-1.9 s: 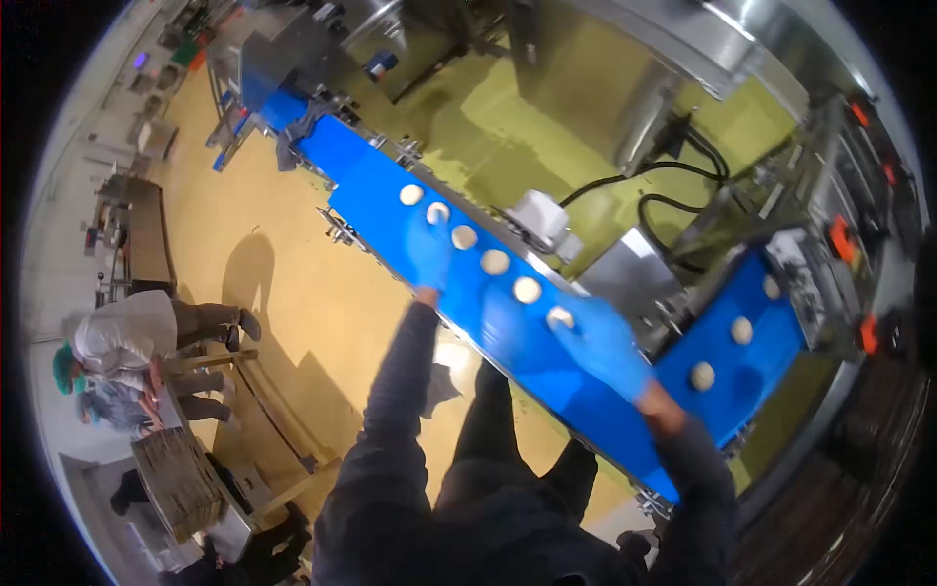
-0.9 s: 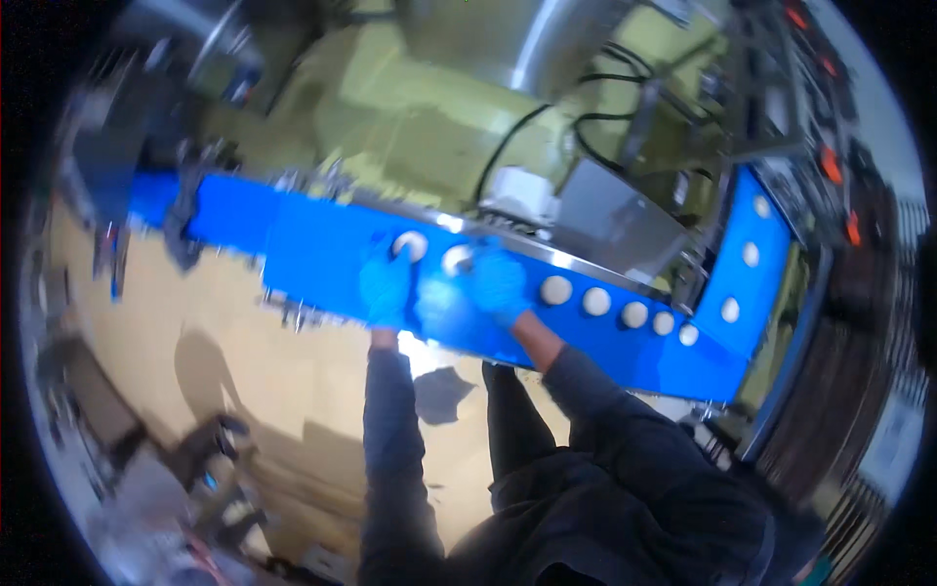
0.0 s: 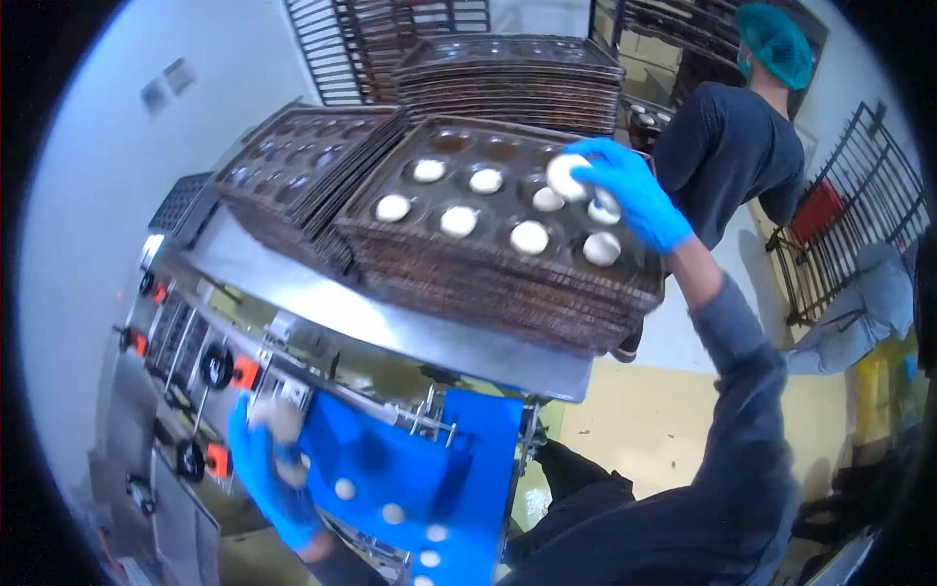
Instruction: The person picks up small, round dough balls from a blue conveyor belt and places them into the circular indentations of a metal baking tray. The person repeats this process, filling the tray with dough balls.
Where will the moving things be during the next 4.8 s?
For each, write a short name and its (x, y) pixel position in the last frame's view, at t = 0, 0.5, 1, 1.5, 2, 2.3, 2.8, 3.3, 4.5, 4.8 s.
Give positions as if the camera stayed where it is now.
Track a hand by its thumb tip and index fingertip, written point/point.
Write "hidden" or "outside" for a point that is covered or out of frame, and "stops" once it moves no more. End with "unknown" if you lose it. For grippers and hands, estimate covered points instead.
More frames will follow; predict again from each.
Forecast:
white dough ball: (291, 470) (471, 152) (468, 141) (390, 166) hidden hidden hidden hidden hidden hidden
white dough ball: (275, 420) (500, 146) (513, 150) (513, 150) hidden hidden hidden hidden hidden hidden
white dough ball: (605, 205) (614, 152) (617, 145) (519, 186) hidden hidden hidden hidden hidden hidden
white dough ball: hidden hidden hidden hidden hidden hidden hidden hidden (501, 237) (540, 214)
white dough ball: hidden hidden hidden hidden outside outside outside outside (538, 237) (538, 237)
white dough ball: hidden hidden hidden hidden outside outside outside outside (600, 223) (617, 216)
white dough ball: hidden hidden hidden hidden outside outside outside outside (610, 258) (610, 258)
left hand: (255, 428)/(247, 397) (497, 138)/(498, 135) (475, 128)/(478, 124) (398, 202)/(375, 172) outside outside outside outside (537, 225)/(547, 210) (557, 201)/(567, 194)
right hand: (575, 172)/(569, 154) (590, 145)/(597, 127) (624, 185)/(616, 159) (672, 277)/(640, 267) outside outside outside outside (600, 223)/(593, 208) (679, 238)/(673, 201)

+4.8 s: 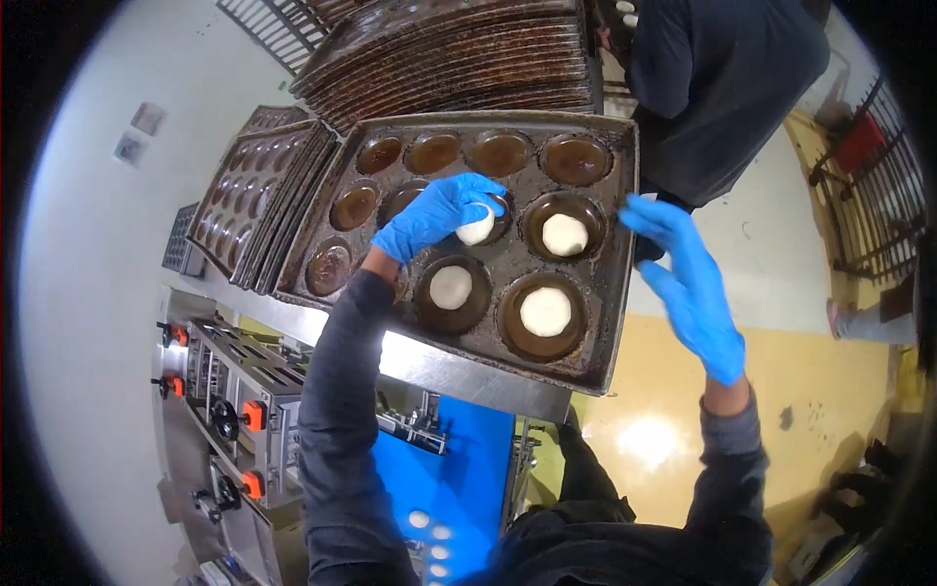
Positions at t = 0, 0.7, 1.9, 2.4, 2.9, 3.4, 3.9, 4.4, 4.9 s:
white dough ball: hidden outside hidden hidden (311, 330) (309, 296) (309, 269) hidden hidden
white dough ball: hidden outside outside outside (317, 295) (382, 266) (373, 266) stops
white dough ball: hidden outside hidden hidden (445, 192) (371, 194) (349, 204) stops
white dough ball: hidden outside outside (427, 577) (411, 196) (402, 203) stops
left hand: (486, 208)/(503, 191) outside outside outside (335, 283)/(324, 251) (378, 259)/(372, 230) (314, 248)/(306, 229) outside outside
right hand: (647, 270)/(640, 206) (449, 585)/(435, 578) outside (428, 580)/(418, 561) (408, 197)/(409, 184) (340, 187)/(348, 178) (309, 217)/(300, 172) outside outside

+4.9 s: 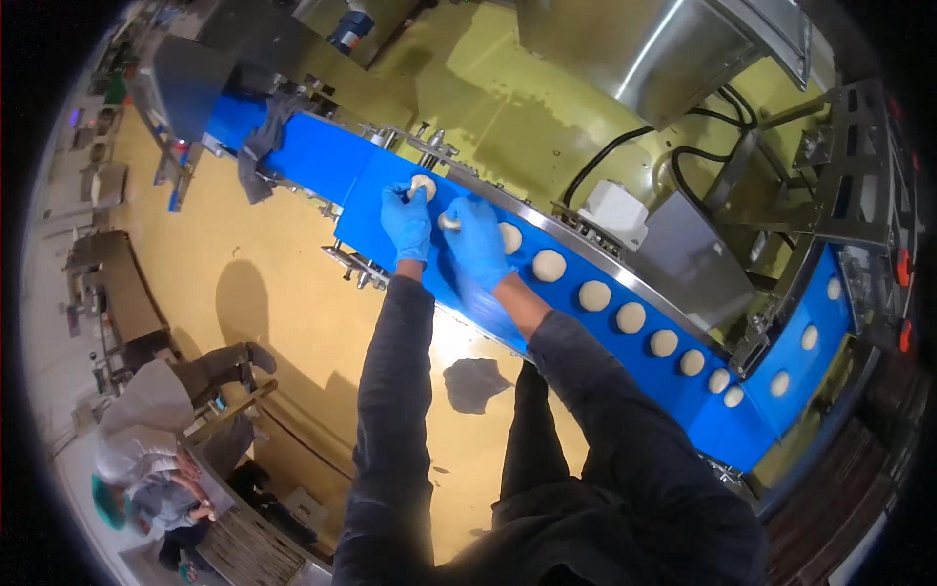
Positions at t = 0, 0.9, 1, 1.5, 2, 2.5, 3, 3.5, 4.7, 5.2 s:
white dough ball: (512, 237) (655, 298) (669, 305) (869, 492) (848, 493) (859, 480) hidden hidden hidden hidden
white dough ball: (422, 188) (562, 246) (704, 275) (868, 495) (835, 500) (835, 503) hidden hidden hidden hidden
white dough ball: (448, 221) (753, 494) (765, 507) (799, 547) (784, 567) (794, 568) hidden hidden hidden hidden
white dough ball: (507, 237) (659, 352) (757, 450) (811, 531) (817, 545) (817, 545) hidden hidden hidden hidden
white dough ball: hidden hidden hidden hidden hidden hidden (571, 262) (431, 186) (850, 480) (817, 541)
white dough ball: hidden hidden hidden hidden hidden hidden (596, 282) (456, 210) (789, 577) (787, 578)
white dough ball: hidden hidden hidden hidden hidden hidden (511, 231) (511, 231) (799, 544) (787, 566)
left hand: (421, 187)/(406, 179) (565, 257)/(573, 248) (717, 299)/(706, 262) unknown
right hand: (450, 228)/(450, 213) (704, 412)/(703, 384) (776, 492)/(791, 474) (814, 536)/(808, 537) (800, 560)/(799, 556) outside (762, 446)/(765, 422) (452, 205)/(462, 194) (800, 556)/(806, 554) (804, 563)/(804, 559)

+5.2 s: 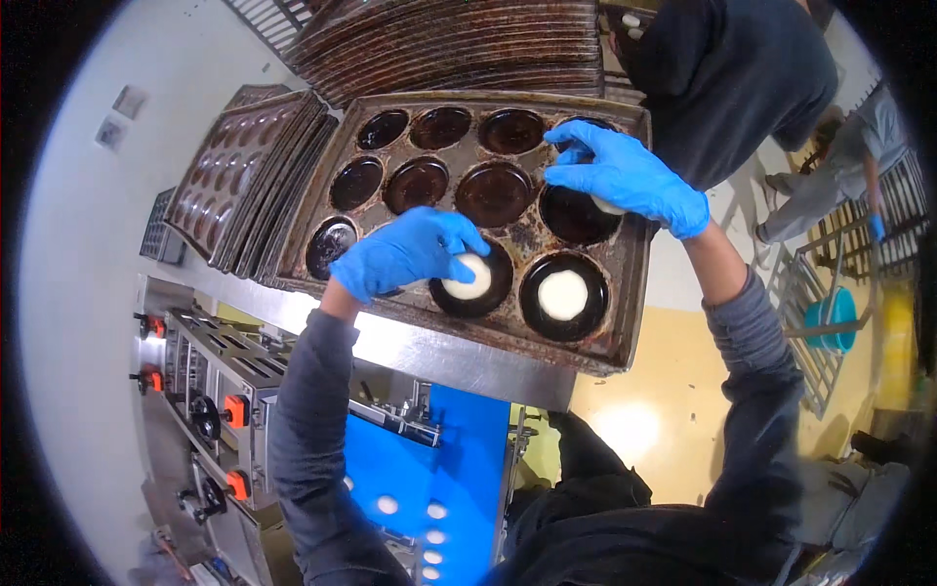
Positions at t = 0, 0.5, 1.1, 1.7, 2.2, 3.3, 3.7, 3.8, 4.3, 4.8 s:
white dough ball: (609, 201) (591, 210) stops
white dough ball: hidden hidden outside outside outside (388, 254) stops
white dough ball: hidden hidden outside outside hidden (442, 148) hidden hidden hidden hidden
white dough ball: hidden hidden outside outside outside (419, 181) stops
left hand: (467, 279)/(484, 251) (518, 170)/(543, 158) outside outside outside (407, 219)/(398, 195) (332, 235)/(318, 213) (294, 338)/(276, 322) outside outside
right hand: (550, 176)/(556, 145) (641, 198)/(650, 127) (446, 581)/(432, 574) outside outside (393, 160)/(406, 138) (316, 191)/(305, 158) (271, 240)/(256, 211) outside outside

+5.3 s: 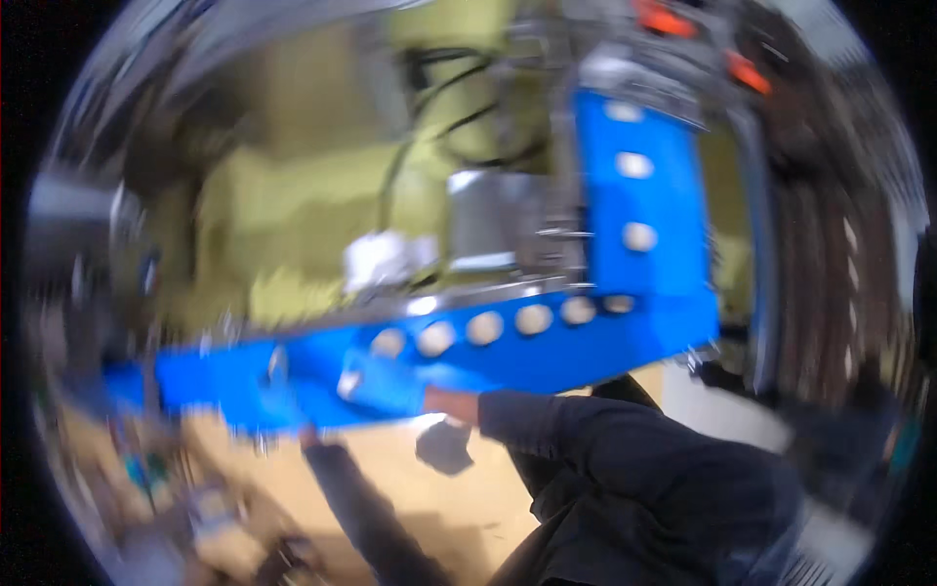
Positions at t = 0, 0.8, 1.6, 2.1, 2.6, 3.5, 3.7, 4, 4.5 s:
white dough ball: (533, 320) (882, 265) (878, 280) hidden hidden hidden hidden hidden hidden
white dough ball: (277, 365) (876, 266) (865, 320) hidden hidden hidden hidden hidden hidden
white dough ball: (685, 362) (866, 352) hidden hidden hidden hidden hidden hidden hidden
white dough ball: (350, 382) (870, 333) (851, 366) hidden hidden hidden hidden hidden hidden
white dough ball: hidden hidden hidden hidden (312, 317) (340, 324) (349, 341) (571, 285) (859, 356)
white dough ball: hidden hidden hidden hidden (343, 325) hidden hidden hidden (828, 423)
white dough ball: hidden hidden hidden hidden hidden (364, 338) (395, 358) (759, 374) (847, 406)
left hand: (294, 338)/(297, 327) (893, 274)/(889, 264) (858, 375)/(858, 374) (861, 314)/(868, 291) (293, 329)/(282, 332) (348, 317)/(340, 318) (353, 340)/(350, 342) (569, 303)/(563, 283) (857, 354)/(859, 354)
right hand: (379, 359)/(380, 355) (873, 334)/(872, 332) (859, 394)/(863, 399) (828, 401)/(833, 377) (348, 327)/(345, 302) (376, 333)/(375, 331) (397, 356)/(401, 347) (738, 382)/(746, 366) (838, 402)/(841, 390)

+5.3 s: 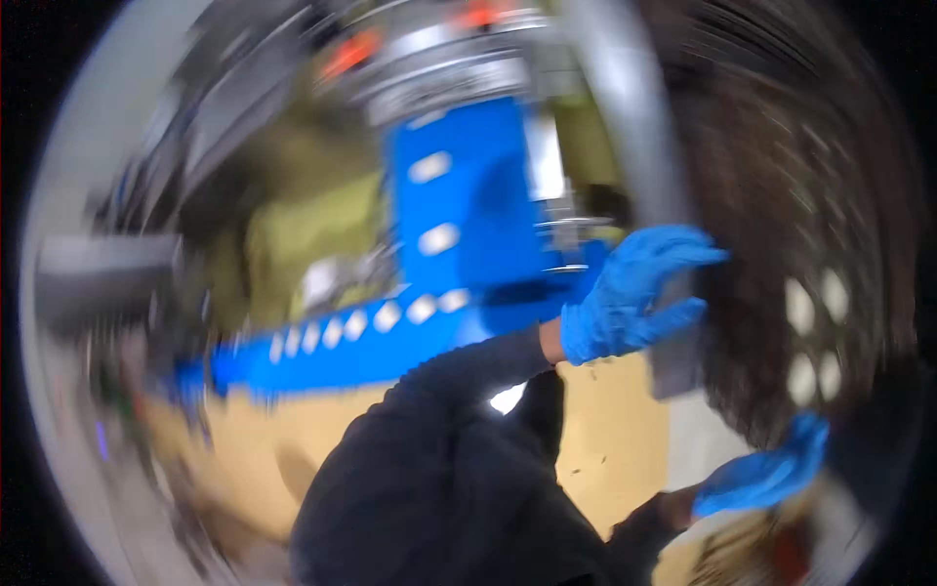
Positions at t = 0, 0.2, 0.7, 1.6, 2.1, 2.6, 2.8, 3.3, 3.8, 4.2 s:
white dough ball: hidden (260, 355) (278, 354) (409, 327) (815, 234) (815, 159) hidden hidden hidden hidden
white dough ball: hidden (293, 348) (293, 348) (308, 361) (776, 197) (773, 212) (773, 212) hidden hidden hidden
white dough ball: hidden (297, 346) (304, 354) (388, 390) (851, 278) (831, 160) (802, 132) hidden hidden hidden
white dough ball: hidden (330, 341) (330, 341) (374, 372) (841, 236) (827, 225) hidden hidden hidden hidden
left hand: (680, 301)/(691, 250) (338, 328)/(328, 323) (291, 349)/(287, 350) (301, 364)/(308, 353) (792, 206)/(788, 189) (791, 150)/(794, 141) (789, 148)/(788, 127) (304, 349)/(298, 350) (288, 354)/(288, 353) (296, 346)/(302, 340)
right hand: (778, 387)/(799, 362) (442, 358)/(448, 342) (316, 356)/(313, 348) (370, 368)/(377, 355) (847, 234)/(846, 226) (832, 144)/(830, 140) (818, 129)/(825, 130) (345, 343)/(342, 324) (329, 355)/(327, 341) (337, 347)/(341, 339)

